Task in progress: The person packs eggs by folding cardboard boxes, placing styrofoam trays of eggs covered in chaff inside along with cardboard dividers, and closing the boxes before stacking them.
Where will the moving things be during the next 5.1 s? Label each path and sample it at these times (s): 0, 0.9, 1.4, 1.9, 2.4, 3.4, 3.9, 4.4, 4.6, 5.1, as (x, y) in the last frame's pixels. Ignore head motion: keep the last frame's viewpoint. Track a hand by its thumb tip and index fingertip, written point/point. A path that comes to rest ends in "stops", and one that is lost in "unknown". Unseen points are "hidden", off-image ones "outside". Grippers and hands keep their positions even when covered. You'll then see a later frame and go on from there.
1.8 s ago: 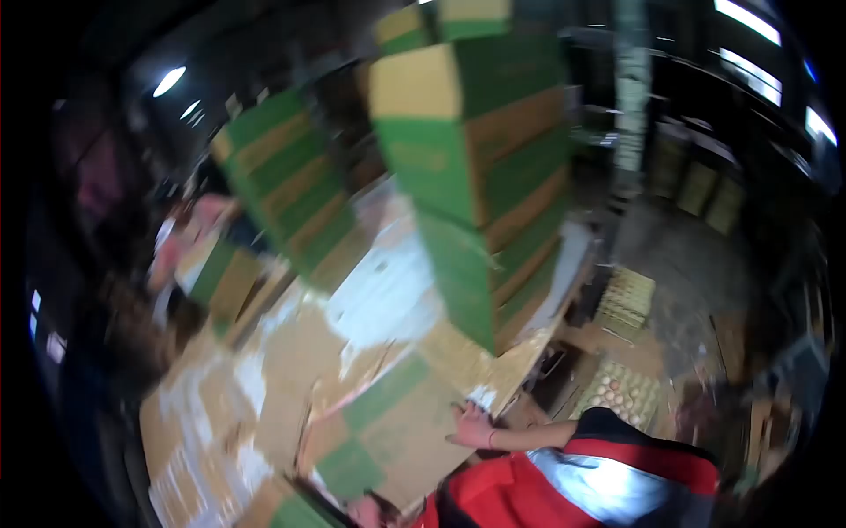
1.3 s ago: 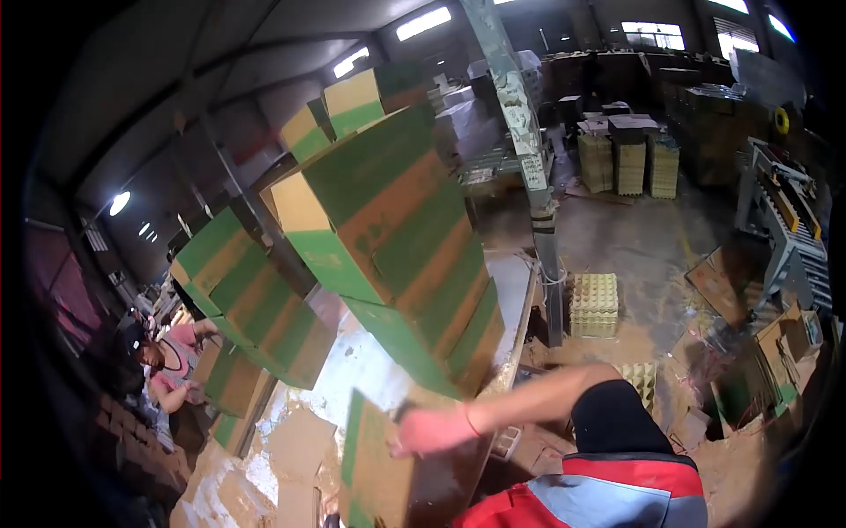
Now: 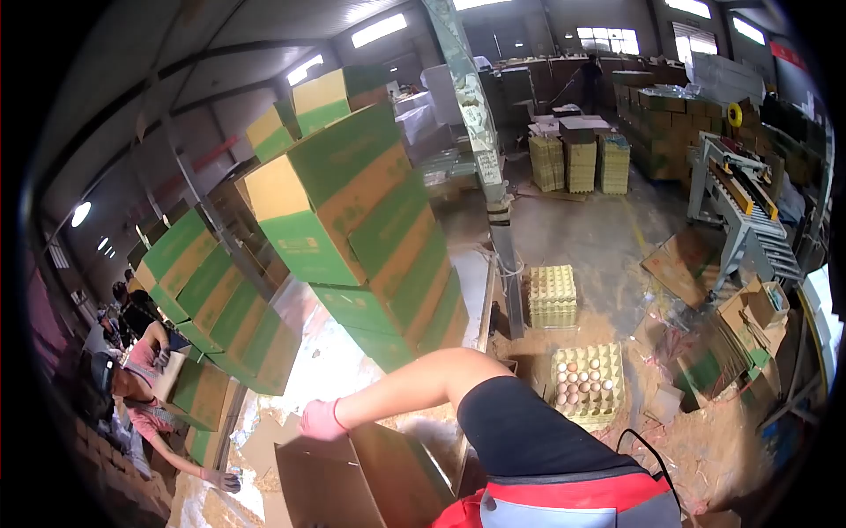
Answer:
green and brown cardboard box: hidden (360, 484) (339, 487) (352, 505) (315, 485) (360, 518) (340, 509) (339, 497) stops
white foam egg tray with chaff: hidden hidden hidden hidden hidden (277, 484) (318, 508) (335, 512) (323, 527) (323, 527)

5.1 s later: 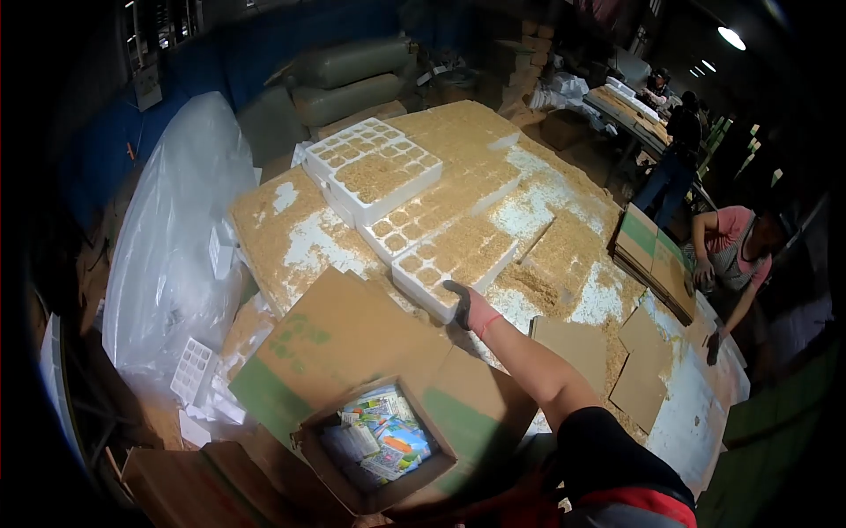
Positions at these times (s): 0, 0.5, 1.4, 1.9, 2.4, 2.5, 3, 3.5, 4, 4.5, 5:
green and brown cardboard box: (599, 487) (601, 495) (595, 485) (592, 482) (592, 482) (592, 482) (592, 482) (592, 482) (593, 485) (582, 478) hidden
white foam egg tray with chaff: (456, 261) (668, 393) (621, 500) (581, 492) (581, 492) (581, 492) (581, 492) (581, 492) hidden hidden hidden
brown cardboard divider sheet: (638, 391) (638, 391) (638, 391) (634, 384) (660, 476) (634, 484) (610, 495) (611, 489) (618, 502) (617, 490) hidden
small colorful leaflet: hidden hidden hidden hidden hidden hidden (338, 445) (489, 491) (597, 498) (600, 491) hidden
left hand: (566, 486)/(564, 450) (579, 490)/(582, 460) (590, 483)/(580, 460) (554, 506)/(540, 481) (344, 429)/(339, 412) (349, 434)/(345, 414) (330, 418)/(333, 409) (470, 465)/(465, 441) (591, 498)/(587, 466) (590, 479)/(591, 453) unknown
right hand: (450, 283)/(439, 290) (698, 434)/(693, 418) (635, 519)/(639, 500) (623, 422)/(645, 394) (689, 496)/(690, 484) outside/(629, 519) outside/(632, 503) outside/(612, 500) (652, 507)/(660, 485) (633, 520)/(624, 505) unknown

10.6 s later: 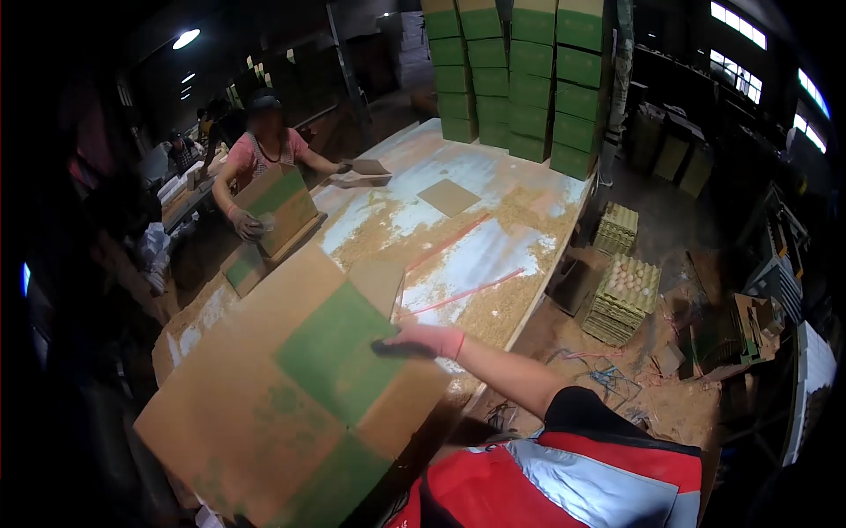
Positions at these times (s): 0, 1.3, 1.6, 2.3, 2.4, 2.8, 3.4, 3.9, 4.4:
green and brown cardboard box: (297, 389) (337, 251) (290, 470) (252, 473) (249, 473) (266, 437) (265, 436) (245, 495) (260, 498)
left hand: (249, 495)/(221, 488) (339, 450)/(302, 443) (254, 473)/(217, 454) outside outside (261, 418)/(240, 395) (285, 454)/(231, 415) outside outside
right hand: (395, 321)/(391, 322) (420, 298)/(414, 291) (393, 424)/(382, 400) (212, 365)/(187, 360) (221, 352)/(205, 350) (251, 377)/(249, 371) (262, 348)/(261, 314) (255, 526)/(219, 526) (206, 418)/(214, 412)

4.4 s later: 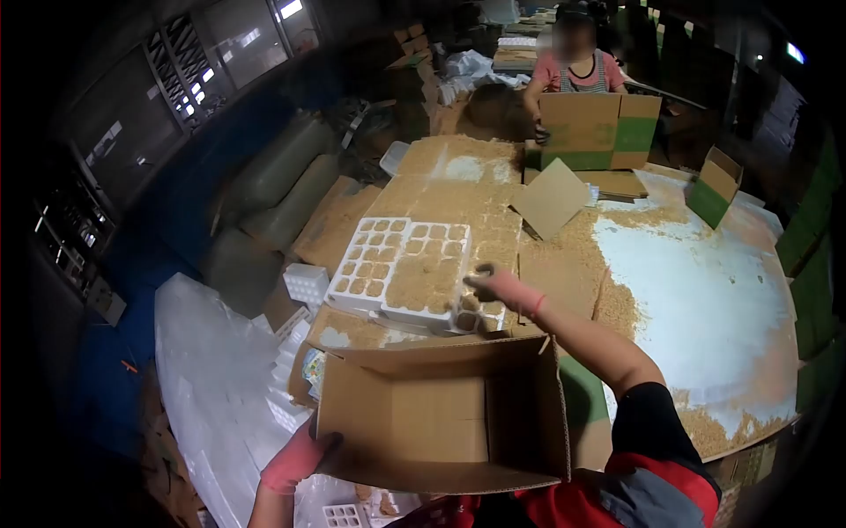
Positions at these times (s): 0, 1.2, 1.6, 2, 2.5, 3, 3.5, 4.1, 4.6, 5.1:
green and brown cardboard box: (443, 412) (454, 426) (464, 399) (464, 388) (375, 368) (385, 372) (476, 382) (485, 383) (484, 375) (472, 375)
white foam egg tray with chaff: (427, 271) (539, 403) (462, 405) (457, 386) (395, 374) (398, 384) (463, 387) hidden hidden hidden
white foam egg tray with chaff: (370, 260) (370, 260) (370, 260) (370, 260) (360, 261) (363, 252) (495, 252) (481, 377) (497, 382) (493, 378)
left hand: (342, 436)/(341, 403) (388, 339)/(416, 333) (349, 373)/(373, 365) (398, 370)/(402, 341) (410, 389)/(399, 342) (389, 379)/(380, 340) (368, 367)/(379, 346) (363, 365)/(382, 350) (376, 376)/(384, 353) (388, 376)/(384, 354)
right hand: (465, 281)/(473, 277) (681, 388)/(661, 375) (549, 386)/(536, 364) (409, 330)/(407, 318) (366, 308)/(369, 303) (370, 248)/(367, 259) (618, 242)/(604, 239) (553, 342)/(542, 329) (590, 272)/(581, 264) (564, 283)/(577, 277)

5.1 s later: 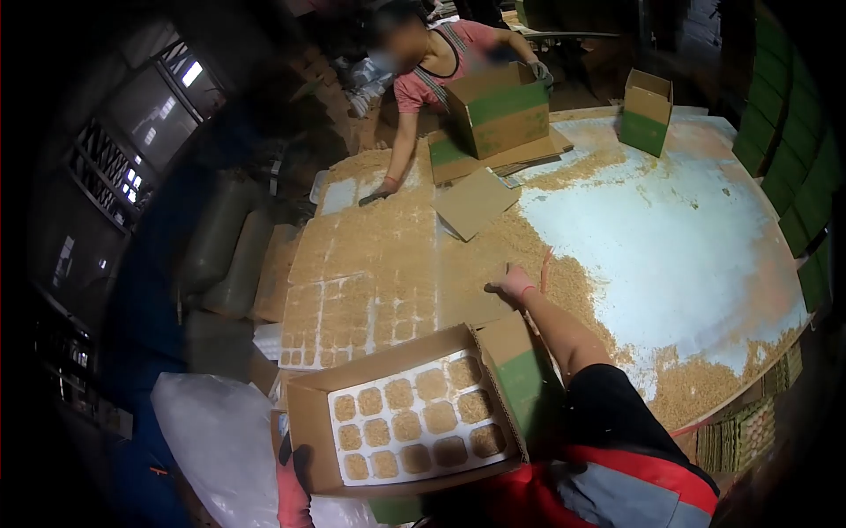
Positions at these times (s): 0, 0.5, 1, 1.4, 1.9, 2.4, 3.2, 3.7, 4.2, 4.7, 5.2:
green and brown cardboard box: (403, 416) (399, 426) (418, 411) (480, 403) (671, 317) (664, 348) stops
green and brown cardboard box: (518, 383) (518, 383) (518, 383) (518, 383) (518, 383) (450, 424) (415, 440) (427, 444) (404, 425) (392, 409) (374, 440)
white foam egg tray with chaff: (416, 420) (369, 474) hidden hidden hidden hidden hidden hidden hidden hidden hidden
brown cardboard divider sheet: (473, 280) (356, 418) (399, 430) (485, 414) (685, 315) (692, 333) stops
left hand: (302, 448)/(300, 426) (308, 461)/(304, 432) (341, 450)/(336, 425) (411, 438)/(399, 405) (634, 346)/(616, 326) (356, 443)/(345, 437) outside outside (383, 466)/(378, 438) (299, 479)/(289, 441) (293, 491)/(282, 467)
right hand: (488, 283)/(504, 270) (395, 447)/(368, 432) (473, 412)/(488, 361) (557, 402)/(567, 357) (718, 321)/(715, 307) (535, 397)/(553, 365) (446, 486)/(411, 426) (429, 427)/(381, 397) (352, 430)/(319, 387) (460, 446)/(464, 421) outside/(354, 525)

